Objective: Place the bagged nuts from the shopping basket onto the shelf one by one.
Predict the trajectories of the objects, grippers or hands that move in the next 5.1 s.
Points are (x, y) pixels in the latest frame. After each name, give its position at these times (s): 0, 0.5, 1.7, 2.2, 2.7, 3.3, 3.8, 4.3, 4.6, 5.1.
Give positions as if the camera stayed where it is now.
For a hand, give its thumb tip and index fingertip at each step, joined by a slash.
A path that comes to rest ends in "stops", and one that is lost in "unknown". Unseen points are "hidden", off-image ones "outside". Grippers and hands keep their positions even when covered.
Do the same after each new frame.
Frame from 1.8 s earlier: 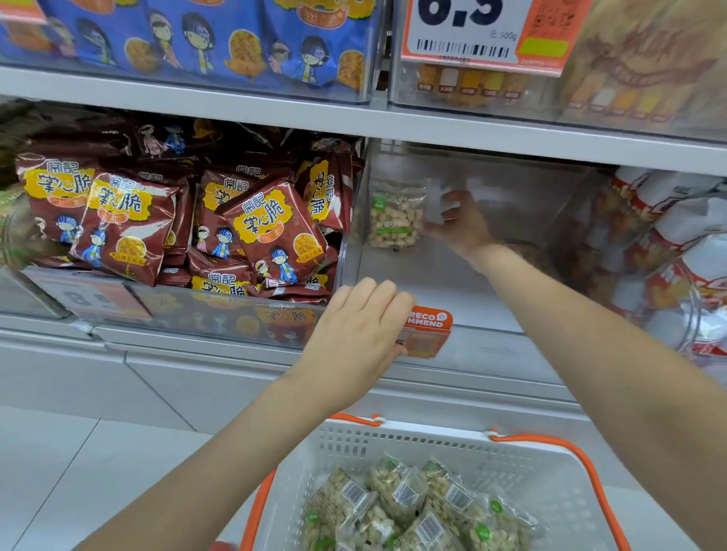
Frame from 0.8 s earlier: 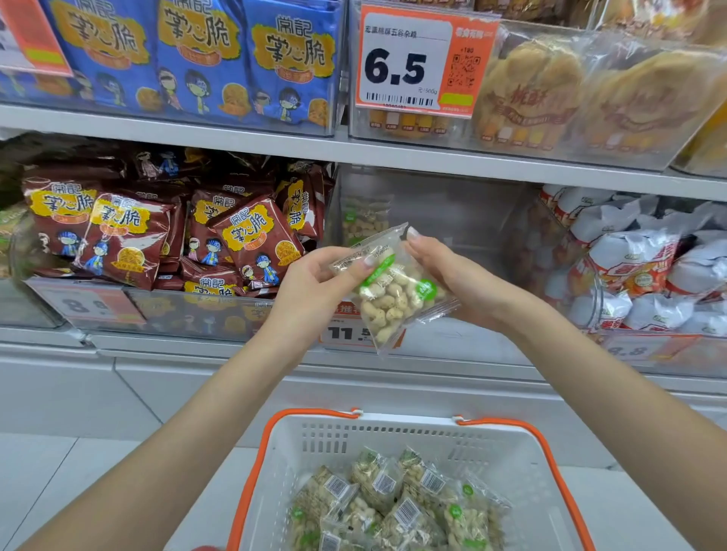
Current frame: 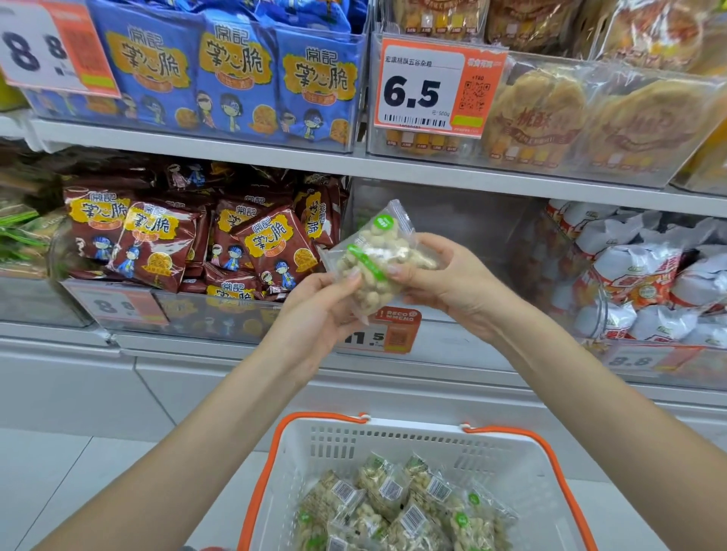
clear bag of peanuts with green label: hidden hidden hidden outside outside (431, 464) (447, 443) (445, 453) (451, 461) hidden
clear bag of peanuts with green label: hidden hidden hidden outside outside (497, 489) (511, 472) (496, 460) (497, 460) (498, 447)
left hand: (362, 276)/(363, 276) (362, 318)/(354, 304) (358, 311)/(352, 302) (365, 359)/(353, 354) outside (416, 443)/(403, 420) (439, 405)/(417, 434) (407, 377)/(446, 425) (417, 371)/(452, 409) (486, 504)/(461, 429)
right hand: (386, 275)/(387, 248) (386, 255)/(395, 231) (372, 264)/(400, 247) (475, 342)/(496, 333) outside/(417, 549) (471, 512)/(452, 415) (463, 513)/(451, 395) (470, 443)/(483, 388) (469, 442)/(484, 392) (487, 504)/(455, 409)

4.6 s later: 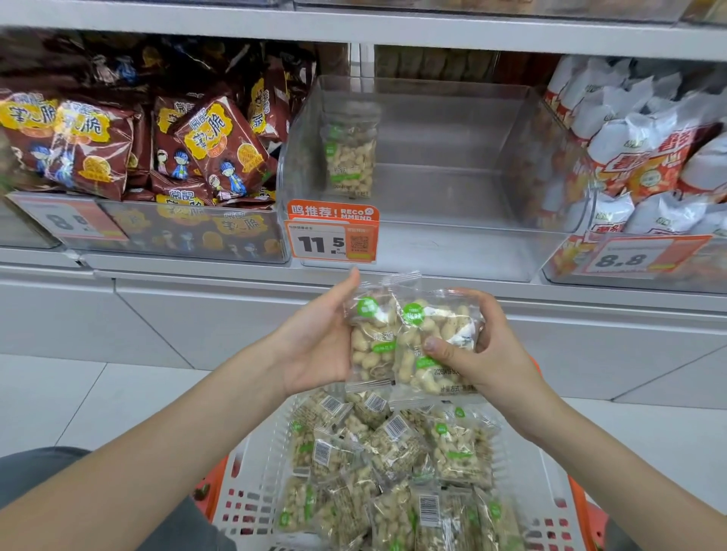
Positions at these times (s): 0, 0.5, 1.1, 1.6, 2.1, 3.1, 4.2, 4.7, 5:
clear bag of peanuts with green label: (436, 344) (439, 332) (430, 340) (405, 118) (339, 174) stops
clear bag of peanuts with green label: hidden hidden hidden hidden hidden hidden (347, 508) (352, 514) (356, 461)
clear bag of peanuts with green label: (396, 443) (396, 443) (396, 443) (396, 443) (396, 443) (396, 443) (396, 443) (390, 448) (396, 408)
left hand: (367, 267)/(408, 308) (433, 393)/(420, 330) (445, 397)/(415, 292) (348, 267)/(319, 229) (332, 260)/(316, 224) (326, 262)/(316, 226) (349, 486)/(328, 465) (361, 498)/(348, 494) (352, 468)/(351, 443)
right hand: (420, 337)/(444, 290) (415, 382)/(413, 310) (409, 371)/(399, 343) (395, 115)/(413, 124) (305, 166)/(374, 162) (344, 209)/(376, 173) (419, 455)/(434, 421) (390, 452)/(410, 440) (390, 431)/(411, 390)

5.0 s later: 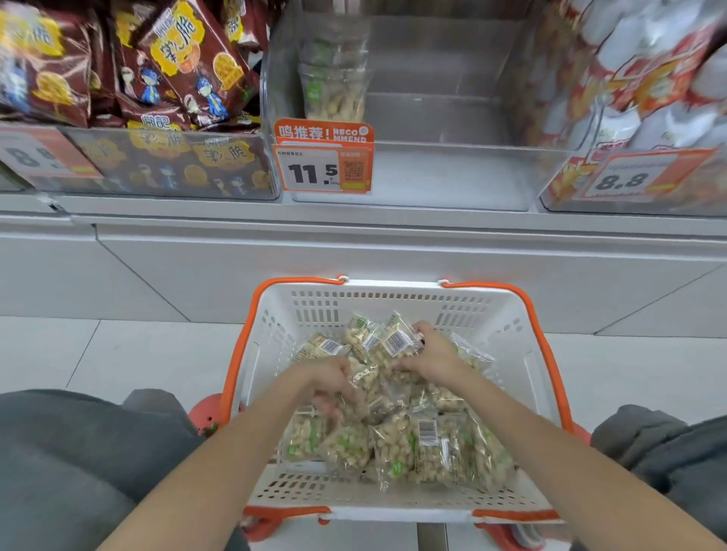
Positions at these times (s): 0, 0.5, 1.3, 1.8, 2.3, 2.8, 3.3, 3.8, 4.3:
clear bag of peanuts with green label: (358, 392) (374, 263) (370, 230) (336, 278) hidden hidden hidden hidden hidden
clear bag of peanuts with green label: (394, 343) (444, 247) (452, 239) (403, 283) (402, 257) (426, 247) (428, 262) (384, 47) (340, 114)
left hand: (354, 398)/(352, 377) (388, 286)/(376, 256) (371, 238)/(353, 208) (366, 221)/(390, 258) (388, 263)/(399, 230) (427, 258)/(387, 222) (419, 322)/(399, 246) (344, 198)/(294, 144) (342, 194)/(303, 147)
right hand: (390, 363)/(408, 327) (434, 273)/(434, 224) (436, 276)/(429, 222) (424, 292)/(392, 273) (414, 283)/(390, 246) (407, 279)/(427, 223) (407, 290)/(413, 245) (341, 36)/(381, 41) (320, 129)/(386, 101)

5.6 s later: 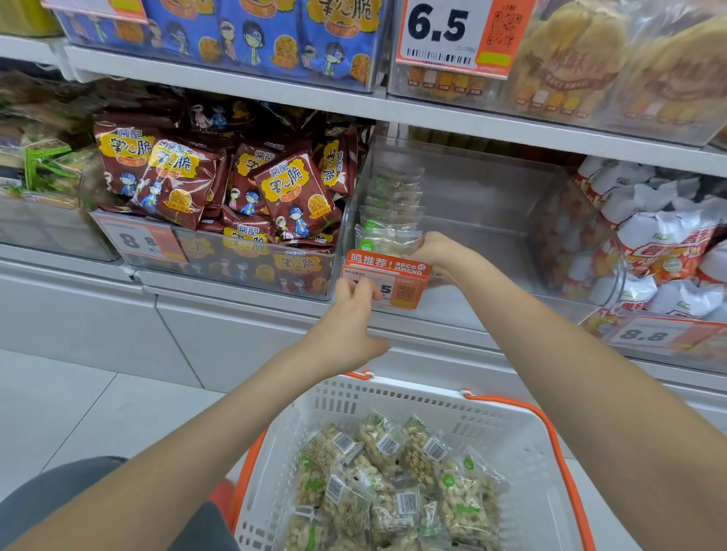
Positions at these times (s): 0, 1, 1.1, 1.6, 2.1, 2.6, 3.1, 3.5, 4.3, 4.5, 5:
clear bag of peanuts with green label: hidden (356, 510) (351, 504) (382, 421) (429, 381) (414, 209) (387, 242) (384, 240) (386, 240) (391, 243) (391, 243)
left hand: (393, 341)/(382, 299) (367, 490)/(345, 495) (366, 468)/(357, 485) (384, 414)/(391, 416) (415, 326)/(436, 361) (366, 300)/(368, 299) (367, 295)/(369, 292) (381, 307)/(378, 305) (382, 323)/(378, 320) (382, 339)/(378, 337) (341, 460)/(320, 457)
right hand: (394, 266)/(408, 254) (372, 520)/(375, 486) (354, 518)/(355, 492) (406, 435)/(406, 415) (458, 408)/(442, 390) (430, 198)/(434, 187) (380, 251)/(380, 243) (380, 258)/(376, 256) (387, 226)/(391, 211) (484, 262)/(492, 263) (435, 460)/(454, 437)

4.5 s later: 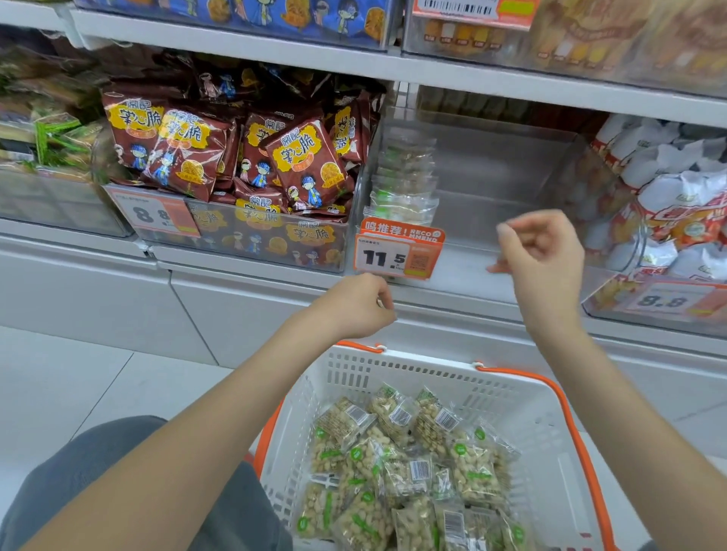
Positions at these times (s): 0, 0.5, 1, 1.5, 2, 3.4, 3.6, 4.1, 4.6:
clear bag of peanuts with green label: (346, 420) (349, 415) (344, 417) (405, 412) (458, 334) (429, 335) (431, 353) (431, 380) hidden
clear bag of peanuts with green label: (435, 421) (435, 421) (429, 419) (462, 373) (520, 335) (518, 325) (518, 330) (487, 367) (484, 379)
left hand: (397, 308)/(393, 306) (355, 430)/(335, 427) (363, 421)/(354, 425) (414, 414)/(409, 401) (472, 345)/(478, 346) (439, 300)/(444, 318) (446, 306)/(458, 337) (490, 357)/(475, 375) (470, 389)/(445, 326)
right hand: (501, 227)/(510, 227) (448, 429)/(466, 408) (429, 416)/(435, 407) (467, 374)/(473, 373) (534, 337)/(503, 329) (525, 323)/(518, 307) (511, 344)/(525, 328) (534, 396)/(490, 376) (486, 377)/(476, 346)

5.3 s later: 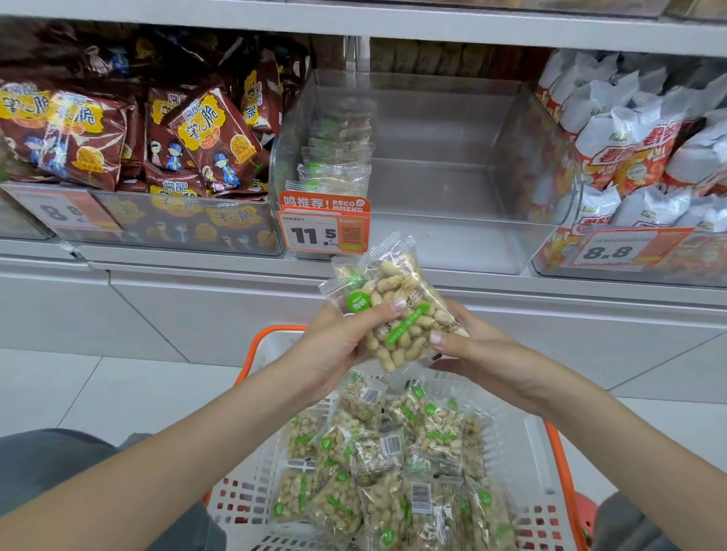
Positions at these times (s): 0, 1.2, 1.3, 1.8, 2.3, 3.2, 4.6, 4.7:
clear bag of peanuts with green label: (394, 307) (437, 317) (464, 269) (421, 125) (408, 139) (399, 141) (392, 163) (392, 163)
left hand: (416, 316)/(405, 312) (437, 370)/(407, 290) (433, 342)/(392, 250) (348, 279)/(345, 224) (318, 274)/(347, 231) (318, 275)/(346, 235) (394, 517)/(385, 511) (387, 510)/(381, 503)
right hand: (427, 352)/(404, 301) (417, 339)/(411, 310) (432, 293)/(436, 258) (393, 132)/(416, 126) (392, 143)/(425, 128) (385, 143)/(429, 116) (419, 512)/(424, 470) (423, 514)/(426, 473)

